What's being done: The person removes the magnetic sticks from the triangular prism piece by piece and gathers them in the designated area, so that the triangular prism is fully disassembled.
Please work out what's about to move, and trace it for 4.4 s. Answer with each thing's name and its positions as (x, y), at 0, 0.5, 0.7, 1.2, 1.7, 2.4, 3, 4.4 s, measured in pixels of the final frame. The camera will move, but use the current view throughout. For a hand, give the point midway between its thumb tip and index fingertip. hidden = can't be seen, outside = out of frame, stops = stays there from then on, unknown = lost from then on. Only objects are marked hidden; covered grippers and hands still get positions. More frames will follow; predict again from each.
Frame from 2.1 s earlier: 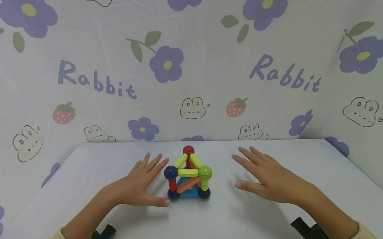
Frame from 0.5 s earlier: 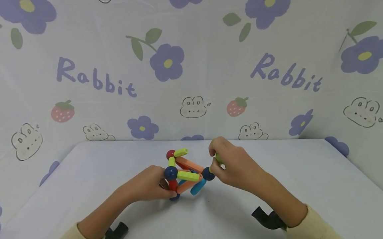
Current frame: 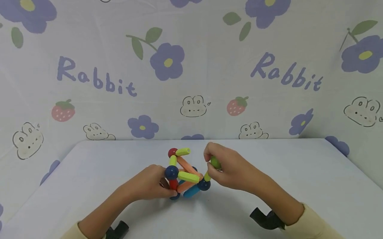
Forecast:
green magnetic ball: (215, 162) (213, 167) (214, 165) (227, 148) (227, 141) (217, 146) (215, 148) hidden
short yellow-green magnetic stick: (183, 152) (191, 155) stops
right hand: (211, 160) (207, 165) (207, 163) (222, 146) (224, 141) (217, 144) (216, 144) (192, 152)

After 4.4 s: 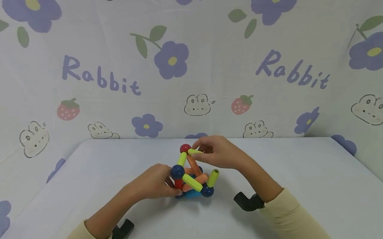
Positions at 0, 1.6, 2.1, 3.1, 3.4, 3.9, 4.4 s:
short yellow-green magnetic stick: (194, 152) (242, 158) (242, 157) hidden hidden (243, 156) (243, 156)
short yellow-green magnetic stick: (212, 178) (214, 179) (215, 181) (219, 183) (220, 188) (224, 193) (232, 190)
short yellow-green magnetic stick: (192, 183) (192, 183) (191, 185) (190, 188) (185, 189) stops
long orange magnetic stick: (195, 167) (196, 167) (198, 168) (202, 169) (206, 173) stops
right hand: (197, 151) (243, 155) (243, 154) (222, 176) (223, 180) (224, 186) (233, 183)

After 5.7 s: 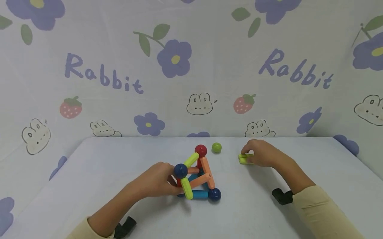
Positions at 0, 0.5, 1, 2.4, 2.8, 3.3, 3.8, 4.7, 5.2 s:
short yellow-green magnetic stick: (244, 157) (246, 158) (247, 159) (247, 159) (247, 159) (247, 159) (247, 159) (253, 162) (253, 162)
short yellow-green magnetic stick: (245, 161) (248, 164) (249, 163) (249, 163) (249, 163) (249, 163) (249, 163) (254, 167) (255, 167)
short yellow-green magnetic stick: (187, 188) (187, 188) (187, 189) (251, 180) (251, 180) (253, 172) (252, 169) (254, 172) (255, 172)
long orange magnetic stick: (208, 173) (208, 173) (205, 165) (207, 173) stops
right hand: (242, 155) (243, 157) (205, 175) (252, 176) (250, 174) (254, 167) (247, 160) (248, 164) (217, 171)

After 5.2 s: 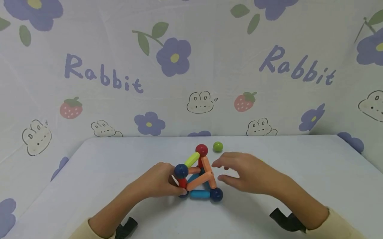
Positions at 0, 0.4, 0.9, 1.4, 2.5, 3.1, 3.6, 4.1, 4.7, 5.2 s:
long orange magnetic stick: (199, 181) (198, 194) (217, 220) (250, 208) (284, 184) (280, 162) stops
long orange magnetic stick: (209, 173) (208, 167) (209, 173) (209, 173) (209, 173) (209, 173) (209, 173) (208, 173) (213, 185) (213, 185)
right hand: (218, 170) (205, 195) (222, 211) (248, 201) (276, 179) (278, 159) (278, 158) (257, 152) (191, 163) (191, 165)

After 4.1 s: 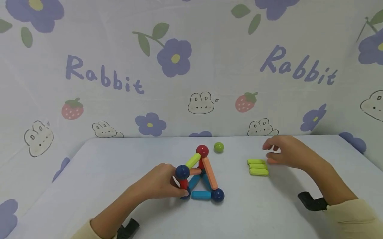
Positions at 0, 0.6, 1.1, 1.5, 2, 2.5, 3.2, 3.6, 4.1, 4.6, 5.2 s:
short yellow-green magnetic stick: (193, 161) (191, 164) (192, 163) (200, 168) (206, 172) (247, 181) (259, 188) (261, 184) (260, 178) stops
long orange magnetic stick: (209, 173) (214, 186) (214, 186) (214, 186) (212, 175) stops
right hand: (259, 152) (192, 164) (192, 166) (196, 173) (206, 173) (240, 182) (257, 182) (262, 180) (262, 174) (260, 173) (215, 163)

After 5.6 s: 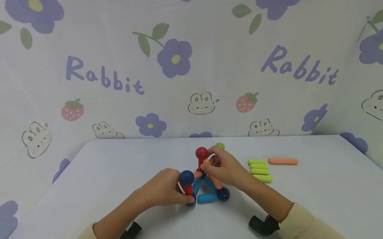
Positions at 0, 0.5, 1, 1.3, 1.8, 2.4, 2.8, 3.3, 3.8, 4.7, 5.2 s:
long orange magnetic stick: (214, 175) (217, 177) (232, 182) (233, 186) (232, 192) (247, 199) (246, 200) (259, 203) (267, 189) (278, 169) (275, 167)
right hand: (205, 158) (208, 161) (229, 176) (231, 184) (229, 188) (231, 190) (233, 191) (258, 195) unknown

